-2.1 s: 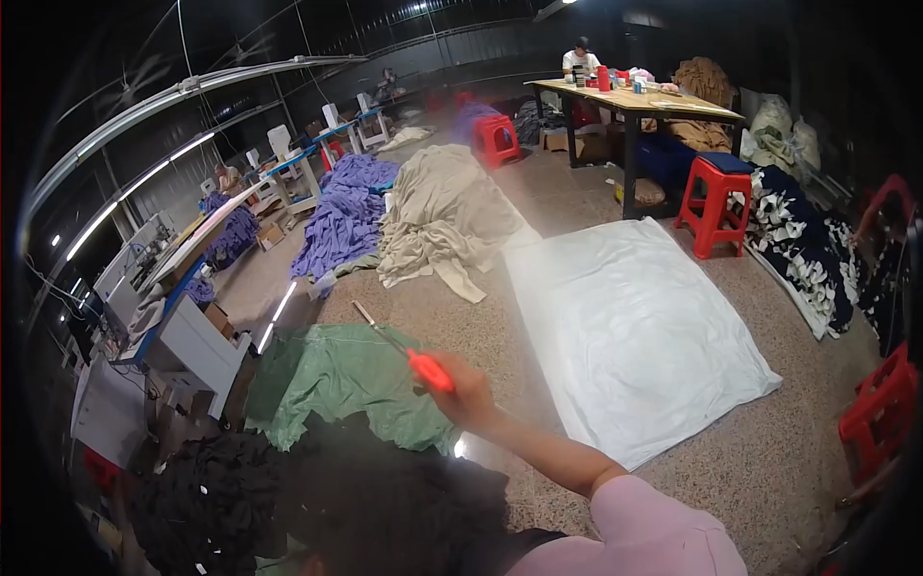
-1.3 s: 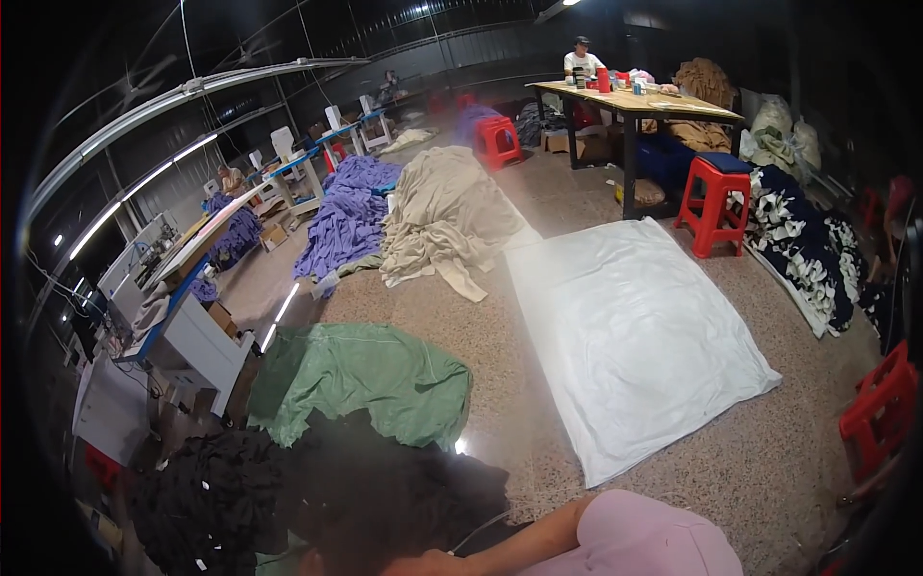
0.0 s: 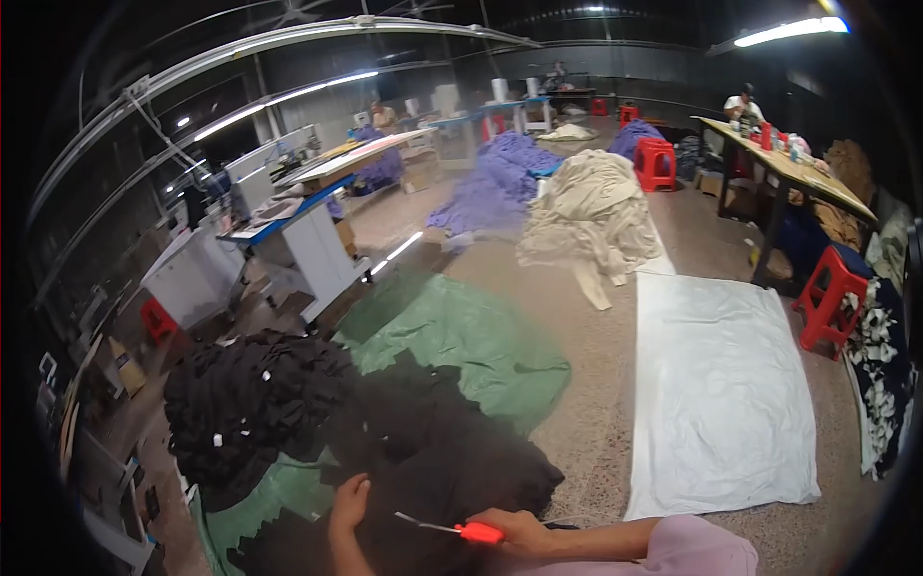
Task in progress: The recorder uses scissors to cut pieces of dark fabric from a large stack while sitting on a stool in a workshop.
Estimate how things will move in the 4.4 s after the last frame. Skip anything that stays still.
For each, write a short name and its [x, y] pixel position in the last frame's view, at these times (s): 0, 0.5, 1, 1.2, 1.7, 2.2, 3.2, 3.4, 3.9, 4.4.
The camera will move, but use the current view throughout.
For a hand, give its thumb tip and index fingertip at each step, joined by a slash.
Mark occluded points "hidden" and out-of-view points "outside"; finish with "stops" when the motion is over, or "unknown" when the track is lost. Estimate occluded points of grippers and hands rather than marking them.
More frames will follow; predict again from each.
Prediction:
red-handled cutting tool: [473, 531] [554, 346] [481, 483] hidden hidden hidden [475, 550] [511, 500] [530, 459] [519, 463]
black garment: [425, 507] [479, 497] [479, 497] [479, 497] [479, 497] [479, 497] [479, 497] [479, 497] [479, 497] [380, 537]
left hand: [364, 483]/[362, 476] [353, 478]/[350, 473] [354, 475]/[352, 470] [352, 471]/[350, 466] [352, 471]/[351, 466] [350, 472]/[350, 466] [336, 481]/[333, 470] [351, 536]/[348, 526] [422, 575]/[398, 564] outside
right hand: [480, 539]/[465, 519] [549, 345]/[560, 317] [487, 492]/[482, 469] [472, 551]/[456, 537] [473, 565]/[456, 551] [472, 565]/[455, 551] [487, 553]/[473, 534] [506, 522]/[503, 499] [520, 482]/[517, 456] [506, 497]/[498, 444]

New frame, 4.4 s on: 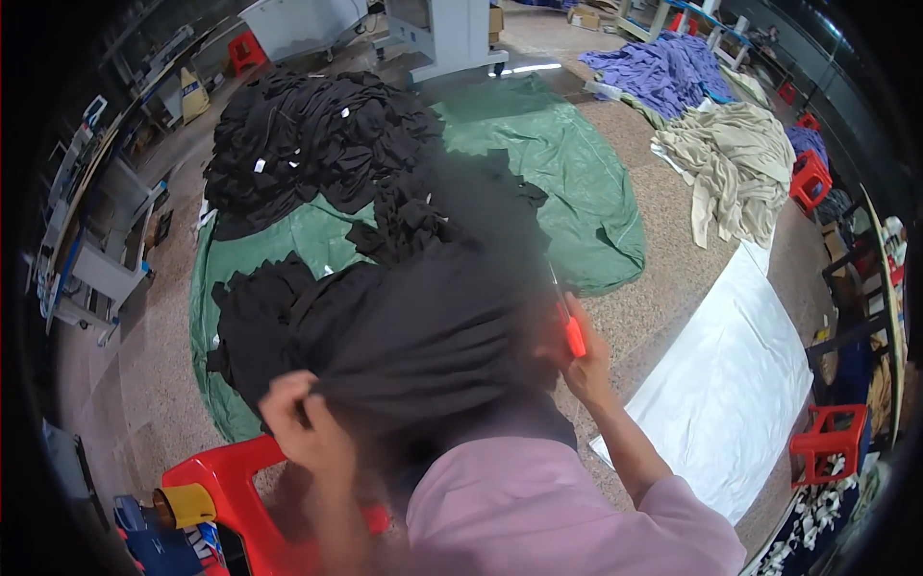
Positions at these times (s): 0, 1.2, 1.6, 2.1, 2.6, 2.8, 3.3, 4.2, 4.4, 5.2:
red-handled cutting tool: [571, 330] [749, 66] [527, 233] [525, 409] [511, 406] [514, 408] [532, 394] [536, 380] [528, 388] [527, 384]
black garment: [425, 346] [239, 265] [393, 355] [396, 339] [405, 327] [408, 322] [447, 322] [481, 311] [440, 321] [437, 335]
right hand: [534, 354]/[566, 296] [679, 69]/[692, 25] [521, 253]/[528, 220] [524, 427]/[527, 396] [510, 425]/[522, 406] [514, 427]/[523, 407] [523, 412]/[535, 392] [539, 402]/[554, 384] [528, 407]/[549, 391] [541, 407]/[540, 384]

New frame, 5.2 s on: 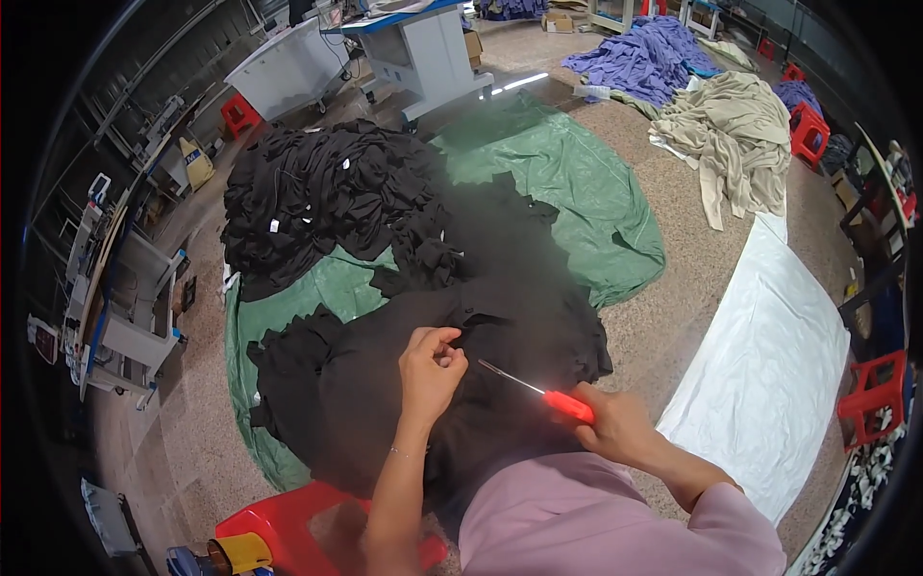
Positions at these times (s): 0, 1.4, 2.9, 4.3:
red-handled cutting tool: [562, 403] [546, 392] [583, 401] [546, 275]
left hand: [457, 349]/[456, 334] [457, 346]/[454, 336] [466, 425]/[477, 409] [442, 354]/[442, 362]
right hand: [578, 423]/[575, 401] [555, 413]/[573, 393] [579, 406]/[578, 379] [541, 303]/[551, 274]

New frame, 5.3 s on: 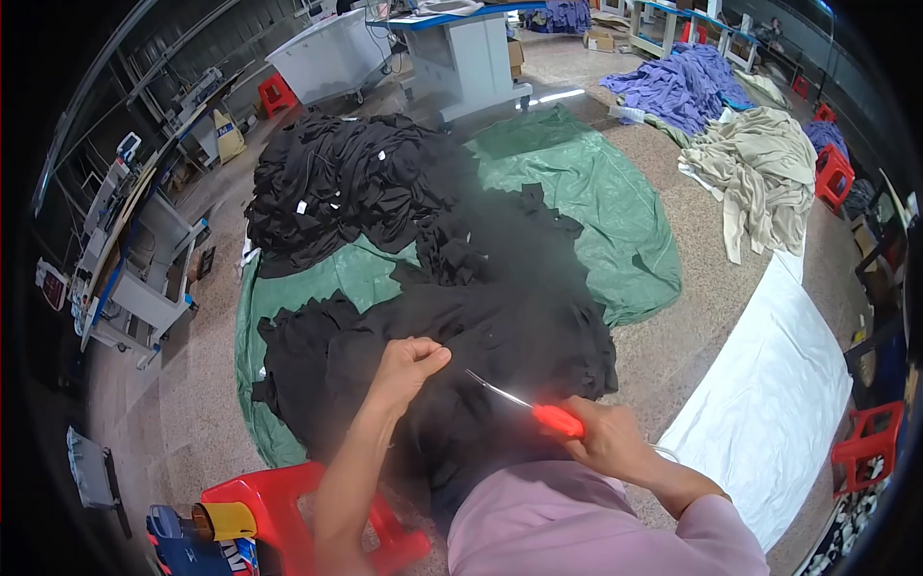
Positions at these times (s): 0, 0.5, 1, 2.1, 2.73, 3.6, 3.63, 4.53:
red-handled cutting tool: [551, 418] [599, 396] [579, 405] [629, 376] [627, 384] [630, 342] [635, 341] [592, 331]
black garment: [469, 367] [486, 372] [485, 372] [470, 361] [509, 360] [146, 268] [162, 276] hidden
left hand: [447, 353]/[447, 358] [496, 347]/[482, 339] [480, 346]/[481, 339] [531, 419]/[542, 396] [521, 319]/[502, 280] [89, 280]/[86, 275] [109, 308]/[106, 304] [462, 423]/[435, 402]
right hand: [553, 435]/[569, 418] [587, 412]/[599, 390] [574, 423]/[592, 409] [611, 384]/[624, 370] [612, 390]/[623, 377] [613, 345]/[616, 335] [614, 347]/[618, 336] [582, 347]/[597, 306]

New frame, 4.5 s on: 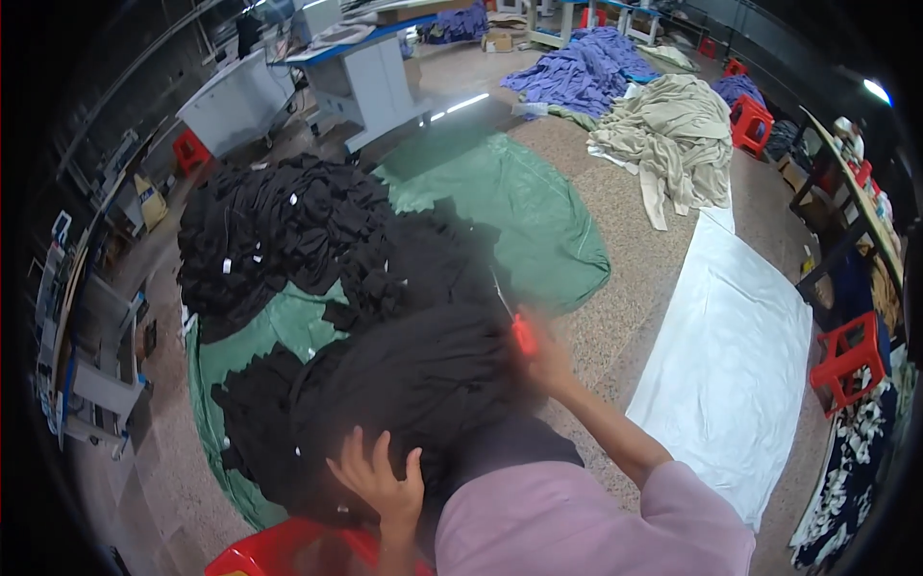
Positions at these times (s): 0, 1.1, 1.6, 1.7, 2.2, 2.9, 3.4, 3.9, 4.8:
red-handled cutting tool: [522, 333] [732, 245] [460, 233] [445, 262] [469, 417] [444, 423] [475, 396] [478, 399] [466, 392]
black garment: [411, 396] [455, 390] [407, 409] [405, 415] [413, 420] [409, 417] [419, 415] stops
left hand: [416, 451]/[384, 437] [268, 533]/[264, 516] [319, 416]/[304, 404] [325, 402]/[315, 391] [365, 399]/[364, 383] [365, 398]/[358, 394] [366, 369]/[360, 353] [386, 372]/[381, 361] [382, 374]/[377, 363]
right hand: [517, 350]/[522, 308] [635, 233]/[696, 161] [474, 255]/[463, 220] [462, 285]/[450, 247] [487, 433]/[464, 391] [454, 438]/[463, 415] [477, 414]/[480, 391] [495, 419]/[486, 394] [470, 410]/[485, 393]

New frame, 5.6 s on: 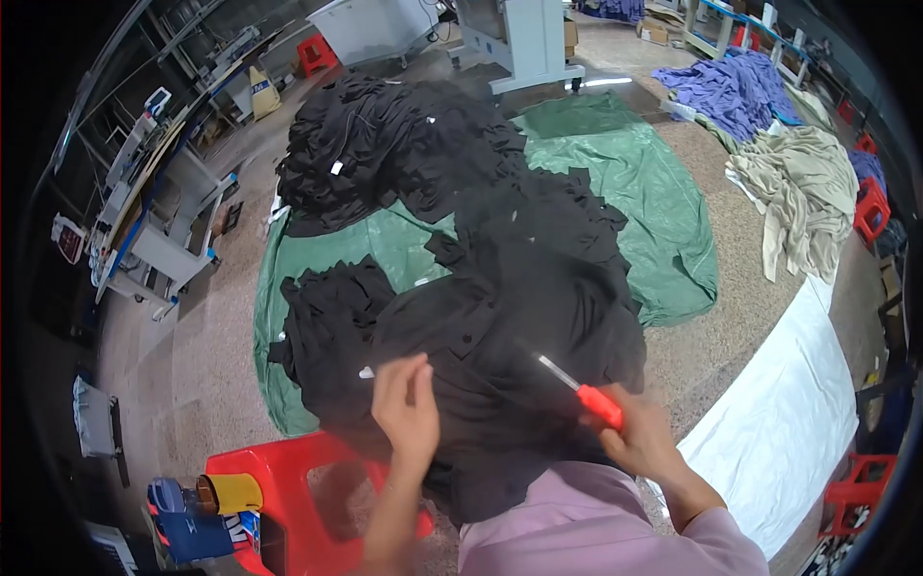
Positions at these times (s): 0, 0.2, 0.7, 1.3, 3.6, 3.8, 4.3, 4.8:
red-handled cutting tool: [596, 403] [555, 433] [551, 412] [584, 437] [634, 334] [644, 328] [661, 327] [663, 332]
black garment: [505, 382] [498, 373] [502, 372] [504, 371] [170, 295] [207, 293] [240, 291] [320, 347]
left hand: [425, 372]/[423, 360] [480, 397]/[469, 371] [494, 394]/[482, 361] [519, 406]/[522, 379] unknown
right hand: [593, 421]/[595, 399] [557, 448]/[564, 425] [555, 431]/[577, 413] [596, 454]/[609, 436] [618, 337]/[622, 325] [628, 334]/[630, 321] [640, 333]/[646, 321] [645, 341]/[659, 316]

